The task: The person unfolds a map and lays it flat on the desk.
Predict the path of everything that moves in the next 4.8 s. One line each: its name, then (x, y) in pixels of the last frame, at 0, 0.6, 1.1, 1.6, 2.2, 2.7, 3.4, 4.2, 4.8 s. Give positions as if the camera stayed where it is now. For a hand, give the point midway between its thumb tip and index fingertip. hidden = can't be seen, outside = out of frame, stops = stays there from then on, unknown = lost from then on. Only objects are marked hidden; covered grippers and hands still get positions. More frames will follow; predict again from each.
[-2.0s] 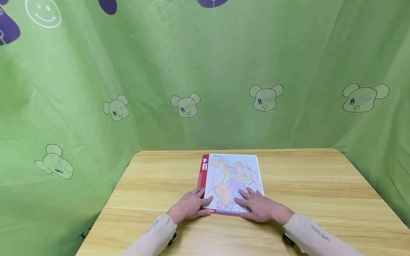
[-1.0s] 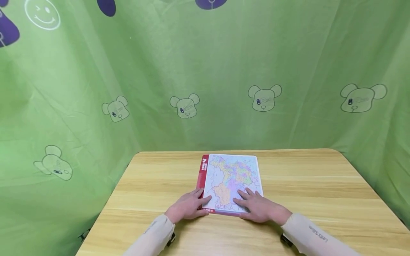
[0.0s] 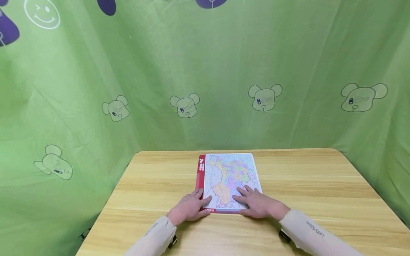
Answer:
right hand: (245, 202) (245, 202) (244, 202) (234, 204) unknown

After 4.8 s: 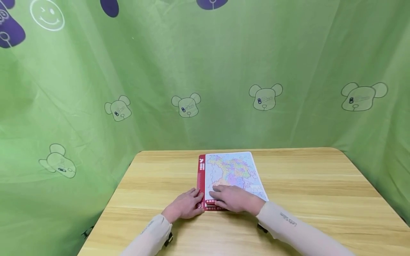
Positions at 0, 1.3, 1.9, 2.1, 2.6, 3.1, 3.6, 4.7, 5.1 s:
folding map with red border: (230, 180) (230, 179) (230, 179) (230, 179) (232, 178) (233, 177) (234, 176) (239, 175) (242, 174)
right hand: (222, 197) (225, 190) (227, 188) (228, 187) (232, 186) (234, 183) (237, 181) (259, 178) (265, 178)

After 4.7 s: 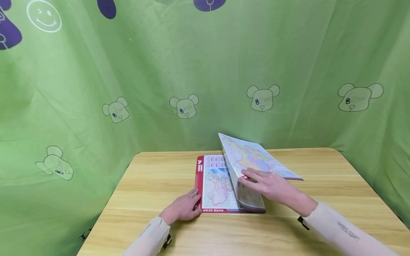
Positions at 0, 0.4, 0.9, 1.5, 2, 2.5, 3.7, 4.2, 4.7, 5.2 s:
folding map with red border: (237, 176) (240, 175) (241, 175) (243, 174) (244, 174) (245, 173) (244, 173) (247, 173) (252, 173) (257, 173)
right hand: (257, 179) (263, 178) (269, 179) (278, 178) (284, 180) (289, 181) (296, 185) (300, 184) (307, 183) (308, 184)

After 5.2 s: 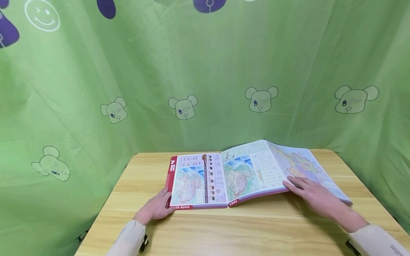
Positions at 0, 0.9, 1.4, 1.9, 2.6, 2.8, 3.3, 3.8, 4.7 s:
right hand: (301, 186) (296, 190) (298, 191) (298, 192) (299, 193) (301, 193) (302, 194) (300, 195) (297, 195)

